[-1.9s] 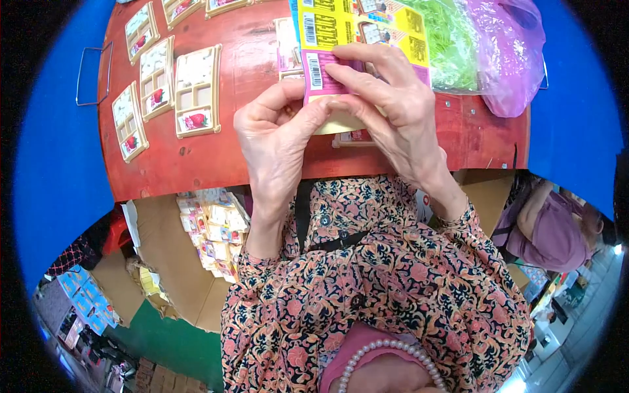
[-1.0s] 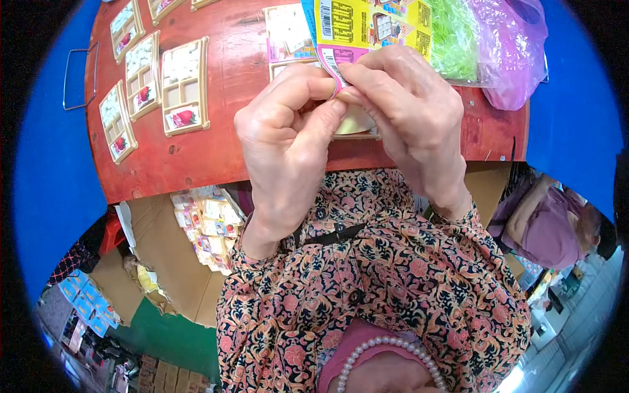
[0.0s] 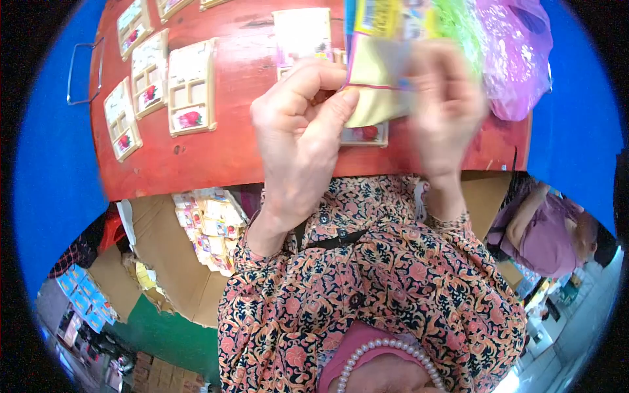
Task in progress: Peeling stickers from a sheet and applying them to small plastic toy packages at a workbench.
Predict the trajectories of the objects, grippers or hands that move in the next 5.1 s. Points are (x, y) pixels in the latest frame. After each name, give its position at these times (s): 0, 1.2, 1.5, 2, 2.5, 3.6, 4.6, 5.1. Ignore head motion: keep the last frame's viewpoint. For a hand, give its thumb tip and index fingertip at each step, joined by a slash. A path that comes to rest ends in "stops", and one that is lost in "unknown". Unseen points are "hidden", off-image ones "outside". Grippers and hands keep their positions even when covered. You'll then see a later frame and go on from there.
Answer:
stack of sticker sheets: (385, 57) (305, 61) (305, 61) (305, 61) (308, 54) (305, 40) stops
pink label sticker: (395, 65) (428, 77) (294, 122) (304, 123) (330, 130) (221, 139) (226, 137) (234, 142)
beige toy tray package: (193, 87) (213, 133) (216, 138) stops
left hand: (355, 92)/(356, 85) (232, 154)/(197, 145) (299, 205)/(237, 152) (272, 144)/(258, 132) (296, 159)/(286, 155) (170, 177)/(170, 171) (188, 144)/(184, 144) (195, 154)/(192, 155)
right hand: (435, 53)/(425, 55) (454, 103)/(447, 103) (268, 158)/(264, 160) (317, 85)/(302, 78) (361, 31)/(346, 33) (273, 82)/(275, 67) (258, 119)/(278, 115) (262, 123)/(271, 113)

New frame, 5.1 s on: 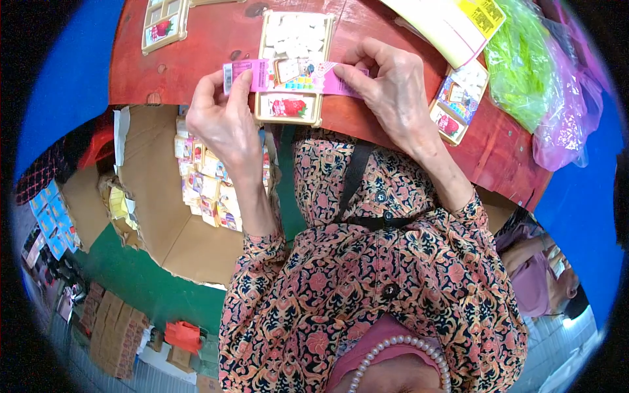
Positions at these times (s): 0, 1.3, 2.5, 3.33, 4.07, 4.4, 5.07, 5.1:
pink label sticker: (297, 76) (311, 135) (413, 180) (418, 171) (362, 107) (373, 97) (370, 129) (365, 133)
beige toy tray package: (294, 68) (306, 110) (456, 183) (454, 144) (354, 83) (362, 78) (363, 110) (357, 112)
toy tray package with blue label: (459, 100) (459, 100) (459, 100) (459, 100) (459, 100) (459, 100) (399, 105) (394, 105)
left hand: (242, 73)/(237, 74) (284, 140)/(281, 91) (398, 166)/(412, 136) (410, 147)/(413, 141) (342, 100)/(345, 85) (360, 97)/(356, 80) (358, 124)/(357, 116) (352, 128)/(351, 119)
right hand: (341, 68)/(354, 63) (323, 96)/(314, 82) (458, 161)/(435, 161) (450, 154)/(431, 117) (391, 105)/(387, 76) (481, 113)/(486, 101) (397, 140)/(407, 123) (392, 143)/(401, 126)

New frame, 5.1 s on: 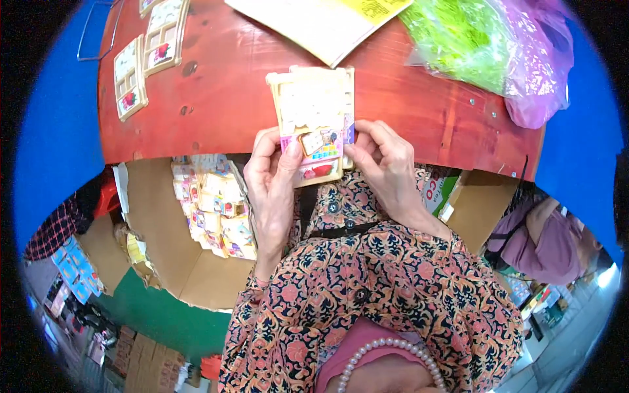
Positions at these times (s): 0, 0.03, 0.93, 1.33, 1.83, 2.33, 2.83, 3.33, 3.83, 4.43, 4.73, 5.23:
stack of sticker sheets: (324, 20) (324, 20) (324, 20) outside (331, 10) (368, 42) (372, 43) (377, 45) (392, 47) stops
yellow label sticker: hidden hidden hidden outside outside outside (350, 23) (354, 23) (383, 31) (376, 32) (378, 25) (383, 26)
beige toy tray package: (308, 128) (303, 131) (236, 225) hidden hidden hidden hidden hidden hidden hidden hidden hidden
left hand: (299, 143)/(302, 135) (295, 148)/(297, 140) (229, 233)/(227, 232) (191, 101)/(186, 87) (275, 5)/outside (309, 44)/(314, 39) (333, 49)/(337, 42) (334, 53)/(337, 48) (355, 67)/(359, 60) (355, 63)/(358, 56) (349, 54)/(350, 43) (348, 60)/(348, 47)
right hand: (352, 147)/(358, 127) (348, 150)/(353, 132) (306, 174)/(299, 163) (335, 70)/(340, 28) (359, 78)/(359, 50) (333, 40)/(332, 19) (351, 42)/(347, 31) (359, 46)/(358, 37) (373, 54)/(374, 50) (376, 58)/(372, 45) (370, 49)/(369, 35) (363, 62)/(366, 48)

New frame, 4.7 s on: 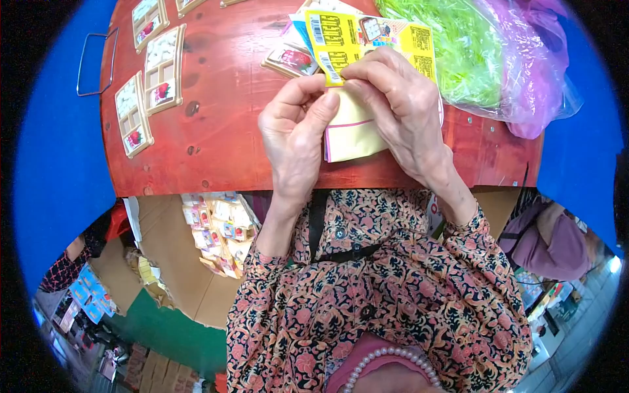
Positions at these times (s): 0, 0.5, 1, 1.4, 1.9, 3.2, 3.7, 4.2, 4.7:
stack of sticker sheets: (374, 84) (373, 85) (375, 93) (374, 92) (375, 89) (381, 91) (381, 96) (318, 112) (293, 113)
yellow label sticker: (359, 63) (362, 65) (355, 67) (354, 69) (356, 66) (580, 73) (467, 79) (521, 73) (445, 53)
toy tray package with pink label: (298, 47) (298, 47) (298, 47) (298, 47) (298, 47) (298, 47) (298, 47) (298, 47) (221, 84)
left hand: (335, 94)/(335, 81) (334, 100)/(333, 87) (339, 97)/(333, 85) (343, 96)/(338, 86) (341, 96)/(337, 88) (298, 60)/(280, 56) (317, 55)/(286, 33) (235, 88)/(195, 77) (226, 90)/(229, 85)
right hand: (354, 86)/(352, 73) (348, 100)/(349, 88) (348, 89)/(347, 75) (350, 88)/(350, 78) (351, 82)/(354, 74) unknown

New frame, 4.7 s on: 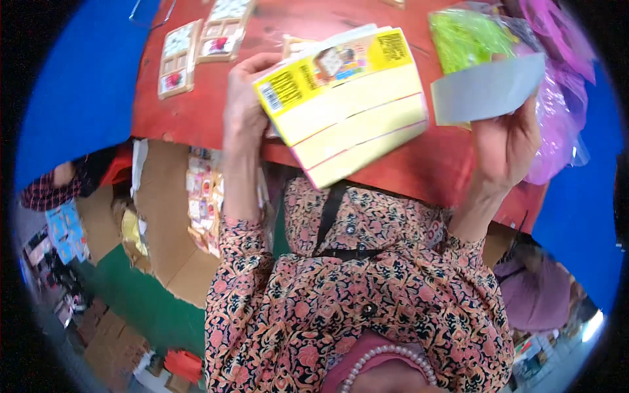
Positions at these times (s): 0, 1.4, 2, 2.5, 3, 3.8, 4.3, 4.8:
stack of sticker sheets: (342, 103) (386, 74) (386, 74) (386, 74) (386, 74) (386, 74) (448, 97) (429, 100)
yellow label sticker: (488, 89) (600, 103) (604, 118) (602, 149) (619, 194) (585, 195) (570, 141) (555, 117)
toy tray package with pink label: (295, 51) (217, 210) hidden hidden hidden hidden hidden hidden
clear bag of green plastic grass: (472, 44) (472, 44) (484, 68) (494, 76) (491, 72) (509, 75) stops
left hand: (287, 62)/(290, 58) (195, 213)/(200, 211) (500, 118)/(494, 56) (521, 127)/(515, 74) (529, 122)/(520, 72) (476, 87)/(460, 31) (440, 102)/(420, 52) (249, 31)/(228, 26)

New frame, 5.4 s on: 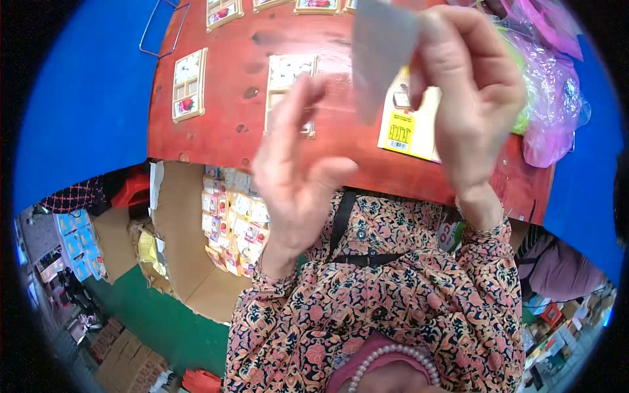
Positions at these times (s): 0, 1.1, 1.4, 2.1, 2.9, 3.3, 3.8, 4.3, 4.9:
yellow label sticker: (381, 49) (292, 108) (290, 102) (291, 101) (275, 172) (279, 175) (335, 202) (352, 209) (364, 192)
beige toy tray package: (291, 94) (291, 94) (291, 94) (291, 94) (265, 160) (286, 146) (381, 203) (385, 210) (396, 195)
left hand: (362, 162)/(302, 74) (259, 108)/(252, 104) (260, 99)/(254, 99) (268, 102)/(259, 106) (253, 187)/(245, 176) (254, 191)/(249, 175) (335, 214)/(338, 183) (345, 203)/(345, 192) (366, 183)/(367, 176)
right hand: (428, 28)/(414, 22) (325, 105)/(338, 95) (319, 97)/(338, 91) (322, 95)/(341, 92) (302, 150)/(322, 140) (308, 170)/(301, 159) (384, 193)/(375, 185) (377, 209)/(376, 203) (383, 186)/(388, 177)

